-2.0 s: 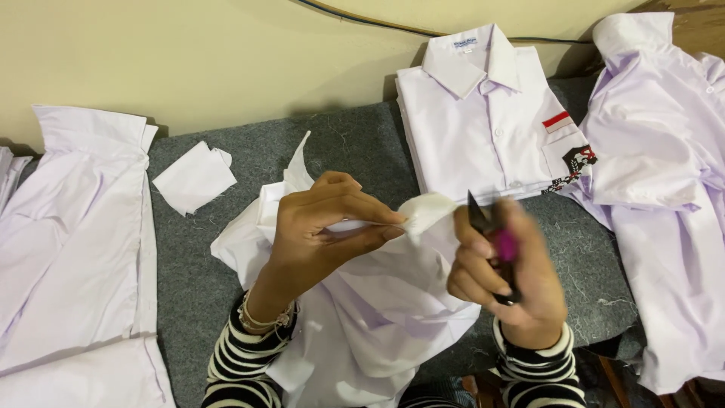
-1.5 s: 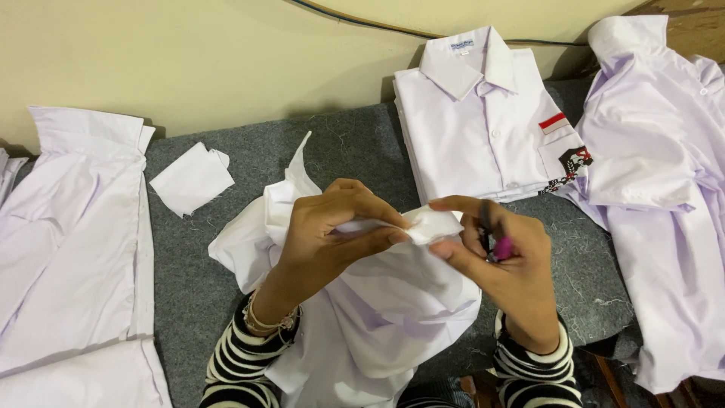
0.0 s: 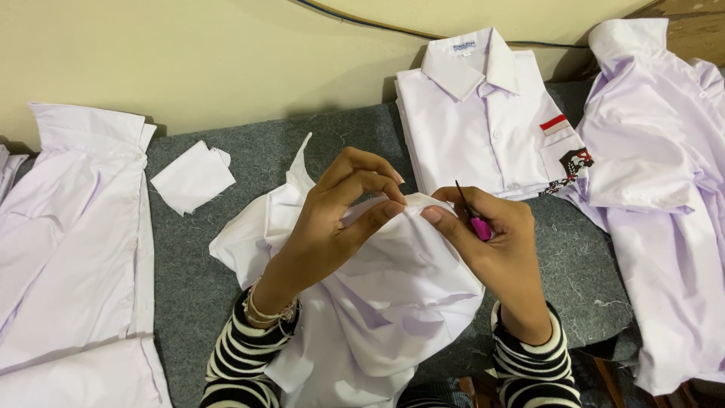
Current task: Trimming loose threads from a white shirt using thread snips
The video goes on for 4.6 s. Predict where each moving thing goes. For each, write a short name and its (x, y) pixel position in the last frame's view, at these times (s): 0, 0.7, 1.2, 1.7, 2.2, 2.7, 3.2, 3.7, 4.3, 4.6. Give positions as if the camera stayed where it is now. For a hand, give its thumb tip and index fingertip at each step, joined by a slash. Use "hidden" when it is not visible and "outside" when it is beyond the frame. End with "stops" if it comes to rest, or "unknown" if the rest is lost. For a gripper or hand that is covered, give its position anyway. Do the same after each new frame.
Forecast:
black and pink thread snips: (475, 218) (481, 207) (495, 231) (486, 241) (485, 233) (487, 234) (475, 235) (455, 236) (450, 238) (450, 239)
left hand: (397, 203)/(402, 203) (403, 216)/(408, 208) (414, 231)/(416, 220) (418, 240)/(436, 195) (424, 245)/(433, 213) (423, 237)/(420, 225) (414, 233)/(412, 224) (411, 230)/(404, 223) (414, 237)/(407, 230) (414, 238)/(406, 232)
right hand: (426, 211)/(435, 209) (439, 207)/(438, 214) (435, 237)/(441, 218) (428, 227)/(432, 224) (431, 230)/(435, 234) (435, 236)/(438, 235) (475, 268)/(446, 223) (445, 248)/(430, 234) (430, 246)/(431, 240) (430, 247)/(435, 243)

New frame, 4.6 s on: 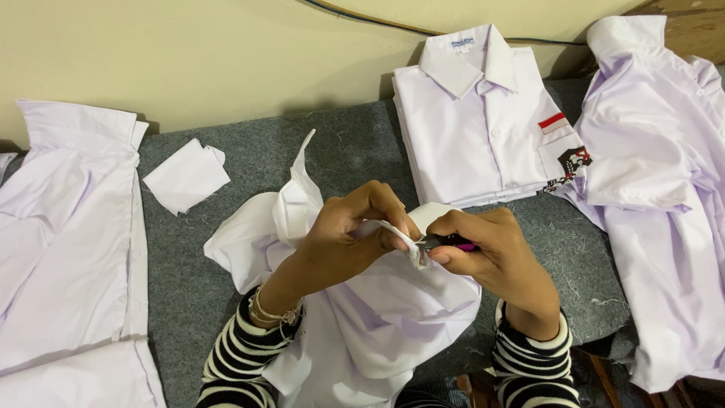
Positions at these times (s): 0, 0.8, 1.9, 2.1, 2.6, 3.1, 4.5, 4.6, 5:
black and pink thread snips: (449, 241) (476, 239) (494, 233) (486, 246) (523, 221) (490, 247) (451, 257) stops
left hand: (413, 242)/(405, 235) (415, 245)/(407, 236) (415, 249)/(394, 227) (417, 243)/(393, 221) (417, 244)/(391, 222) (416, 243)/(394, 222) (414, 261)/(390, 231) (415, 261)/(391, 231) (418, 259)/(397, 233)
right hand: (429, 250)/(433, 245) (435, 290)/(434, 224) (439, 247)/(437, 221) (416, 245)/(419, 234) (465, 207)/(466, 204) (420, 255)/(426, 244) (427, 281)/(427, 246) (424, 280)/(428, 249) (425, 273)/(431, 250)

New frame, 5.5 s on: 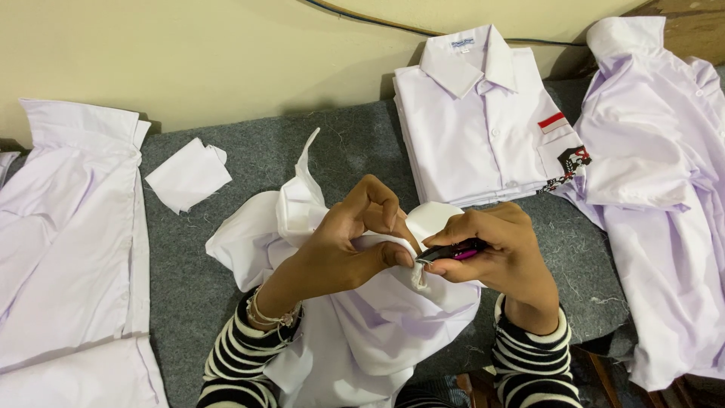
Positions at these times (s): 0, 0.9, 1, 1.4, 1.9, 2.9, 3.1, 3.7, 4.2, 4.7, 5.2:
white shirt: (365, 304) (366, 303) (366, 304) (367, 304) (371, 303) (366, 298) (367, 306) (368, 302) (358, 293) (373, 321) (366, 311)
black and pink thread snips: (453, 250) (456, 250) (460, 250) (477, 240) (470, 251) (519, 238) (480, 253) (468, 227) (498, 218) (505, 246) (515, 227)
left hand: (419, 252)/(395, 227) (420, 254)/(395, 231) (418, 252)/(394, 229) (418, 257)/(395, 233) (416, 265)/(387, 240) (393, 244)/(378, 227) (413, 270)/(392, 214) (359, 249)/(346, 218) (284, 191)/(290, 183) (422, 265)/(419, 245) (416, 244)/(414, 239)
right hand: (424, 265)/(434, 243) (425, 264)/(434, 246) (430, 267)/(437, 245) (455, 267)/(451, 226) (428, 260)/(431, 251) (469, 230)/(455, 232) (422, 266)/(414, 246) (430, 263)/(428, 239) (451, 220)/(445, 224) (452, 248)/(448, 251) (507, 262)/(489, 191)

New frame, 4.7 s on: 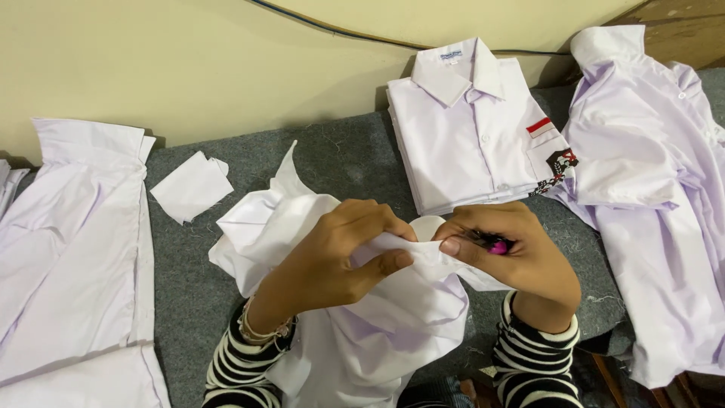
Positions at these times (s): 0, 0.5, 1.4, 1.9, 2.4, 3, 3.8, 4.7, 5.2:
black and pink thread snips: (491, 241) (499, 223) (467, 252) (478, 249) (481, 251) (491, 250) (474, 235) (462, 230) (558, 240)
left hand: (413, 260)/(410, 242) (406, 240)/(406, 237) (418, 261)/(416, 247) (420, 263)/(420, 251) (421, 259)/(429, 248) (422, 281)/(414, 236) (419, 285)/(414, 253) (420, 281)/(429, 262) (410, 258)/(414, 232)
right hand: (441, 245)/(439, 249) (491, 255)/(475, 191) (450, 272)/(456, 242) (454, 267)/(467, 246) (430, 259)/(442, 247) (434, 250)/(440, 254) (441, 255)/(446, 267) (434, 249)/(443, 263) (585, 243)/(520, 268)

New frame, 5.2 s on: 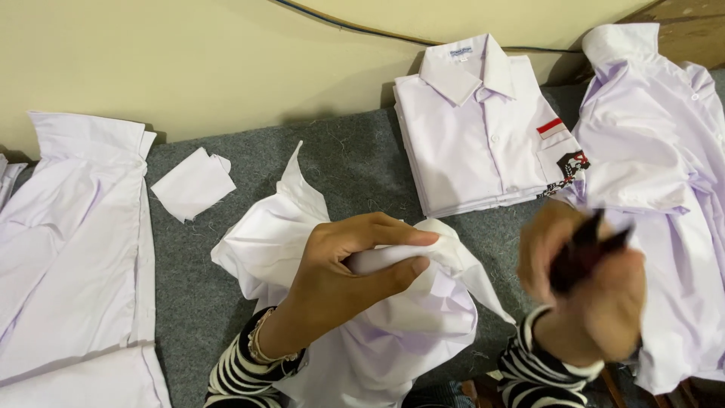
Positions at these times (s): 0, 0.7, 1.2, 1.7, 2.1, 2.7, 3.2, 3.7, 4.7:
black and pink thread snips: (583, 255) (467, 300) (465, 292) (455, 281) (458, 272) (460, 273) (459, 272) (460, 274) (464, 269)
left hand: (423, 268)/(428, 241) (425, 267)/(429, 241) (421, 258)/(432, 234) (416, 248)/(429, 233) (416, 247)/(432, 235) (417, 249)/(431, 237) (414, 248)/(429, 235) (418, 253)/(430, 238) (411, 254)/(419, 231)
right hand: (617, 261)/(538, 281) (457, 266)/(463, 335) (455, 257)/(458, 325) (453, 262)/(446, 305) (451, 267)/(441, 293) (450, 268)/(440, 288) (452, 270)/(441, 293) (452, 273)/(441, 293) (466, 235)/(459, 296)

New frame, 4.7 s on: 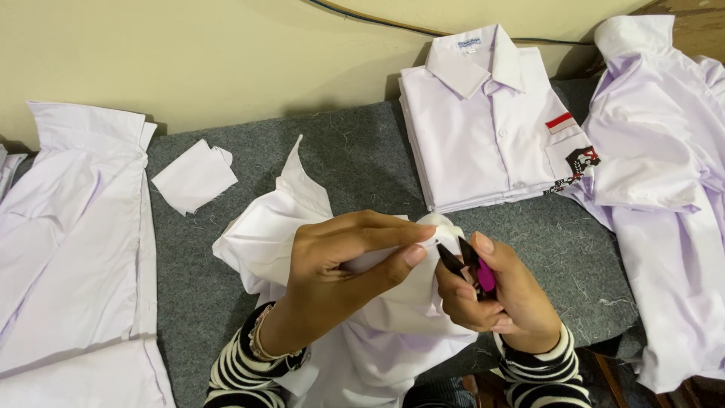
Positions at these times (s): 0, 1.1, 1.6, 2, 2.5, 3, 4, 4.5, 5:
white shirt: (372, 315) (374, 316) (377, 315) (373, 310) (372, 311) (379, 320) (384, 305) (383, 310) (383, 315)
black and pink thread snips: (471, 270) (532, 259) (523, 237) (524, 226) (526, 215) (521, 211) (490, 254) stops
left hand: (419, 255)/(427, 232) (418, 253)/(427, 232) (430, 255)/(443, 240) (429, 232)/(442, 233) (423, 245)/(425, 236) (430, 260)/(425, 260) (426, 250)/(447, 253) (438, 257)/(424, 244) (440, 266)/(432, 253)
right hand: (475, 235)/(466, 296) (534, 295)/(508, 262) (458, 250)/(516, 252) (454, 240)/(515, 241) (463, 233)/(514, 230) (460, 219)/(509, 220) (468, 284)/(474, 236) (476, 285)/(482, 238) (473, 283)/(486, 244)

